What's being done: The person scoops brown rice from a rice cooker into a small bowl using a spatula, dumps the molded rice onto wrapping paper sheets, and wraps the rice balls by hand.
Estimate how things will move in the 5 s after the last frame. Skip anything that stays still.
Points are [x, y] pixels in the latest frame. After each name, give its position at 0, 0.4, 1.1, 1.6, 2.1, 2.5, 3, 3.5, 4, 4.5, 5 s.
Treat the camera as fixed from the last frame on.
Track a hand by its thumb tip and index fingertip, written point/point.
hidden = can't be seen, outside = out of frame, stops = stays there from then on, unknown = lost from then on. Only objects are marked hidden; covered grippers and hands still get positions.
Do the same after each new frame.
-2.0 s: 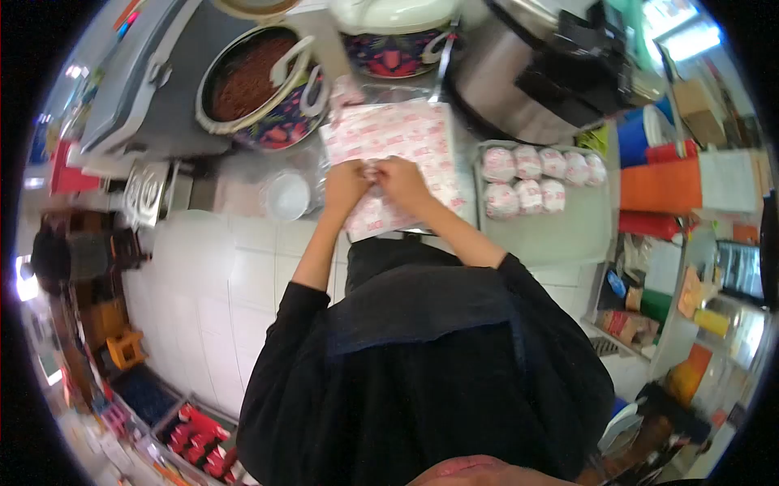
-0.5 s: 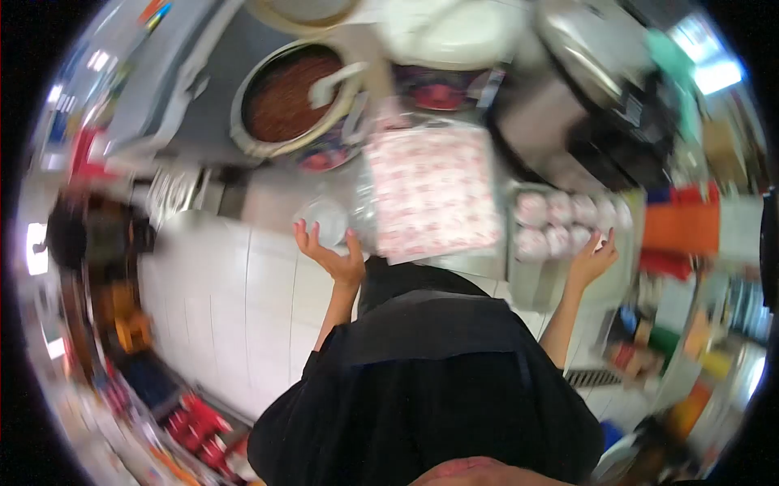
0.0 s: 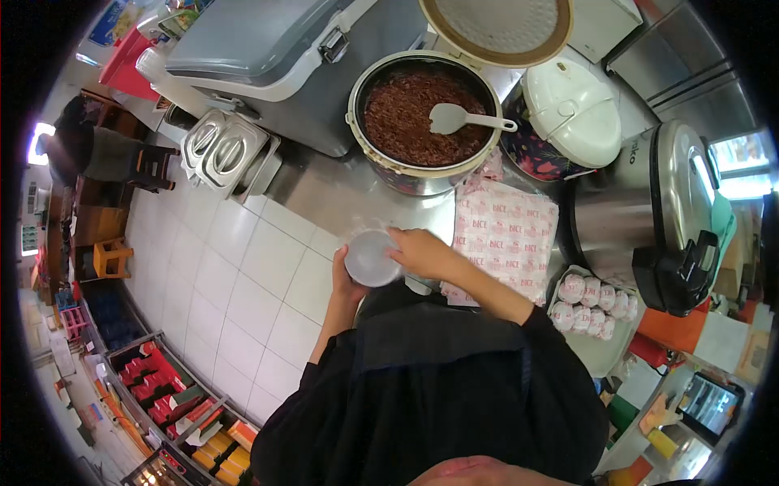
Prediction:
small plastic-lined bowl: [372, 258] [337, 225] [343, 194] [349, 191] [338, 183] [343, 181] [312, 143] [378, 81] [356, 96] [317, 164] [333, 161]
white rice spatula: [463, 119] [448, 116] [437, 85] [413, 122] [431, 120] [434, 134] [441, 125] [446, 66] [452, 64] [418, 126] [420, 137]
left hand: [342, 242]/[366, 232] [314, 203]/[346, 195] [323, 168]/[352, 170] [325, 166]/[355, 165] [320, 160]/[355, 158] [325, 161]/[356, 157] [279, 137]/[318, 131] [382, 73]/[387, 75] [325, 83]/[368, 78] [285, 157]/[325, 141] [297, 152]/[338, 145]
right hand: [389, 246]/[389, 228] [460, 109]/[466, 99] [450, 84]/[454, 82] [425, 132]/[431, 132] [441, 117]/[448, 111] [426, 132]/[418, 123] [435, 123]/[427, 120] [452, 62]/[437, 43] [475, 62]/[472, 46] [424, 125]/[419, 114] [418, 136]/[410, 125]

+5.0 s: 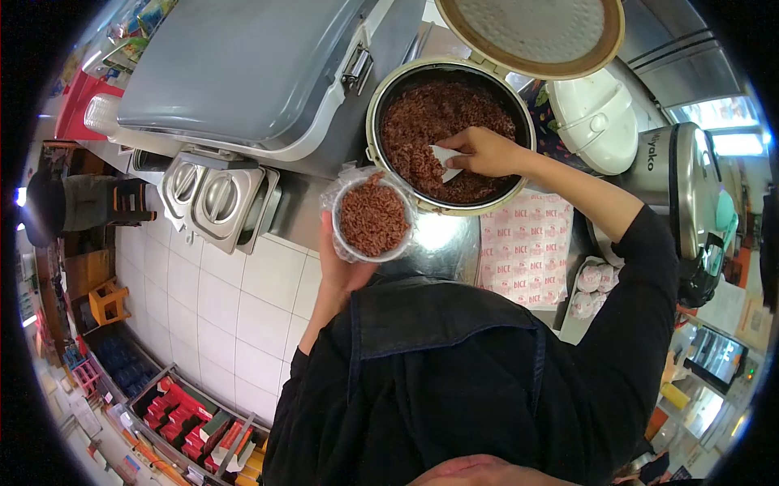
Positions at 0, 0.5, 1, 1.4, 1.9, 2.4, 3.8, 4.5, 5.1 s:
small plastic-lined bowl: [372, 217] [384, 168] [454, 132] [444, 127] [453, 134] [435, 143] [570, 258] [530, 255] [583, 252]
white rice spatula: [450, 160] [466, 116] [466, 115] [501, 88] [460, 145] [476, 118] [485, 138] stops
molded brown rice mound: hidden hidden hidden [440, 121] [447, 117] [433, 139] [555, 242] [537, 252] [528, 258]
left hand: [320, 207]/[363, 185] [356, 168]/[376, 139] [421, 102]/[455, 94] [393, 96]/[447, 87] [412, 99]/[456, 97] [394, 109]/[438, 104] [549, 216]/[545, 193] [519, 319]/[527, 307] [516, 307]/[518, 301]
right hand: [451, 163]/[436, 147] [482, 120]/[463, 100] [507, 182]/[501, 123] [557, 146]/[548, 82] [504, 171]/[488, 150] [529, 141]/[503, 131] [620, 234]/[592, 218] [519, 267]/[535, 246] [598, 265]/[591, 234]

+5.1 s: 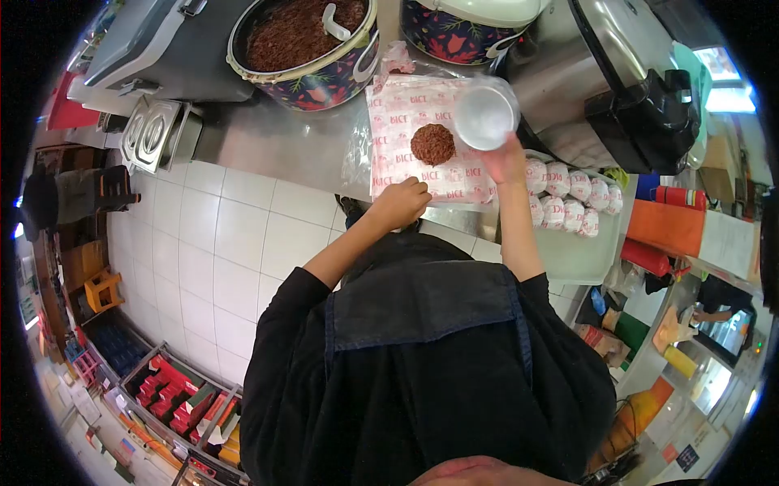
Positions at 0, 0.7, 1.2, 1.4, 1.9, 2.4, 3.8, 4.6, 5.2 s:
small plastic-lined bowl: [484, 114] [321, 147] stops
printed rice wrapping paper: [432, 140] [432, 138] [434, 143] [434, 154] [435, 152] [440, 153] [437, 156] [438, 167] [454, 167]
molded brown rice mound: [432, 145] [432, 145] [432, 145] [435, 165] hidden hidden hidden hidden hidden
left hand: [424, 203]/[426, 196] [425, 177]/[421, 170] [439, 218]/[440, 200] [437, 221]/[439, 202] [455, 205]/[454, 171] [448, 195]/[451, 166] [411, 154]/[416, 131] [422, 175]/[420, 160] [445, 169]/[446, 154]
right hand: [511, 129]/[500, 101] [439, 170]/[437, 159] [454, 204]/[455, 200] [452, 206]/[454, 202] [450, 116]/[444, 101] [448, 133]/[443, 124] [463, 153]/[465, 136] [453, 172]/[459, 165] [453, 166]/[455, 155]

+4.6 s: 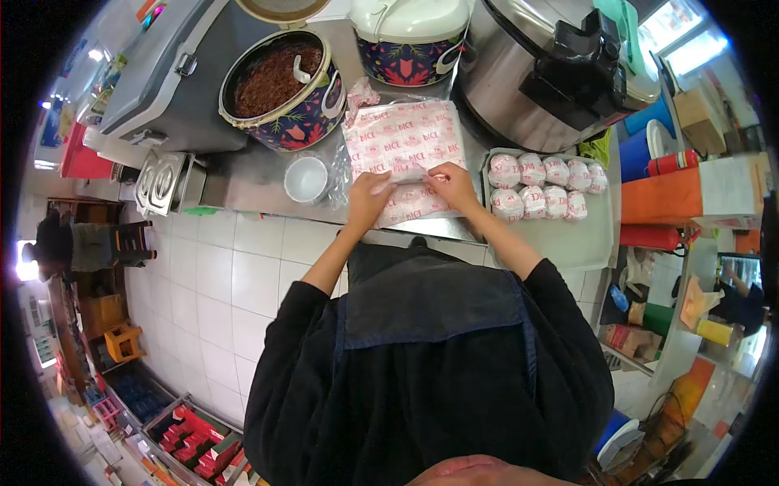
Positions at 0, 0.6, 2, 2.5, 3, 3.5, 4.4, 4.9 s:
small plastic-lined bowl: [307, 180] [307, 180] [307, 180] [307, 180] [267, 192] [240, 174] [244, 169] [241, 163]
white rice spatula: [299, 70] [299, 70] [299, 70] [299, 70] [299, 70] [285, 69] [289, 75] [284, 86]
printed rice wrapping paper: [408, 177] [426, 171] [596, 208] [590, 185] [573, 178] hidden hidden hidden
left hand: [396, 188]/[392, 175] [414, 178]/[412, 164] [406, 185]/[398, 151] [346, 181]/[319, 156] [247, 192]/[269, 181] [206, 176]/[234, 156] [213, 163]/[245, 152] [207, 157]/[243, 151]
right hand: [425, 181]/[429, 174] [423, 176]/[423, 166] [604, 202]/[597, 205] [591, 175]/[601, 174] [289, 178]/[292, 170] [297, 72]/[305, 70] [295, 69]/[303, 68] [288, 79]/[293, 78]

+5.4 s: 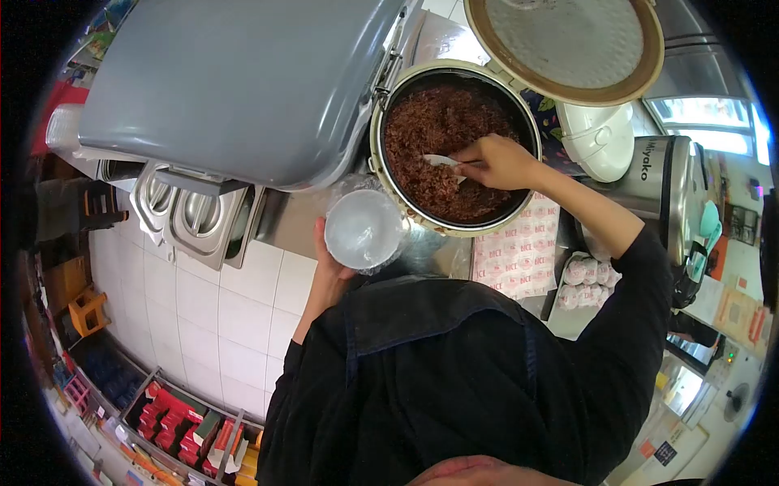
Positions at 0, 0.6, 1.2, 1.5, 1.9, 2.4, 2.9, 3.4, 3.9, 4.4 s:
small plastic-lined bowl: [364, 228] [354, 237] [457, 153] [444, 171] [377, 224] [392, 209] [467, 165] [466, 178] [439, 202] [575, 274]
white rice spatula: [444, 162] [475, 148] [511, 136] [536, 128] [443, 136] [463, 130] [469, 147] [456, 155] [480, 145] [480, 170]
molded brown rice mound: hidden hidden hidden hidden hidden hidden hidden hidden [436, 199] [567, 265]
left hand: [305, 208]/[350, 196] [319, 248]/[337, 209] [450, 126]/[452, 114] [396, 143]/[441, 125] [311, 216]/[364, 179] [330, 212]/[373, 174] [433, 133]/[469, 119] [417, 134]/[475, 128] [346, 189]/[437, 143] [554, 276]/[546, 244]
right hand: [461, 168]/[458, 160] [481, 153]/[476, 149] [520, 185]/[506, 145] [584, 191]/[578, 145] [475, 139]/[481, 130] [500, 137]/[485, 119] [522, 206]/[526, 172] [522, 203]/[507, 170] [528, 178]/[519, 162] [595, 259]/[580, 245]

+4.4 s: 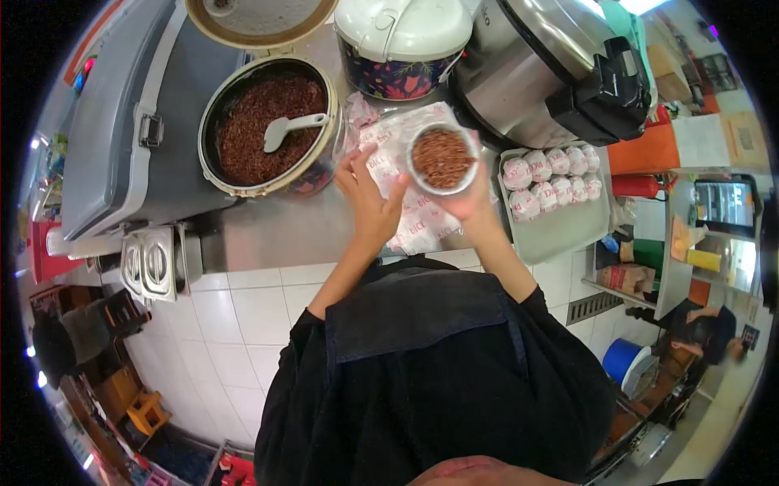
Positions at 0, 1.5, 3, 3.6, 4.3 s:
small plastic-lined bowl: [442, 159] [348, 236] [328, 236] stops
printed rice wrapping paper: [411, 182] [411, 182] [419, 191] [426, 205] [411, 192]
molded brown rice mound: [442, 158] [419, 197] [413, 196] hidden hidden
left hand: [407, 173]/[373, 147] [427, 255]/[424, 254] [436, 229]/[435, 198] [413, 212]/[420, 206] [388, 200]/[378, 191]
right hand: [469, 131]/[433, 128] [345, 219]/[344, 213] [403, 157]/[395, 153] [437, 209]/[426, 208] [432, 181]/[430, 170]

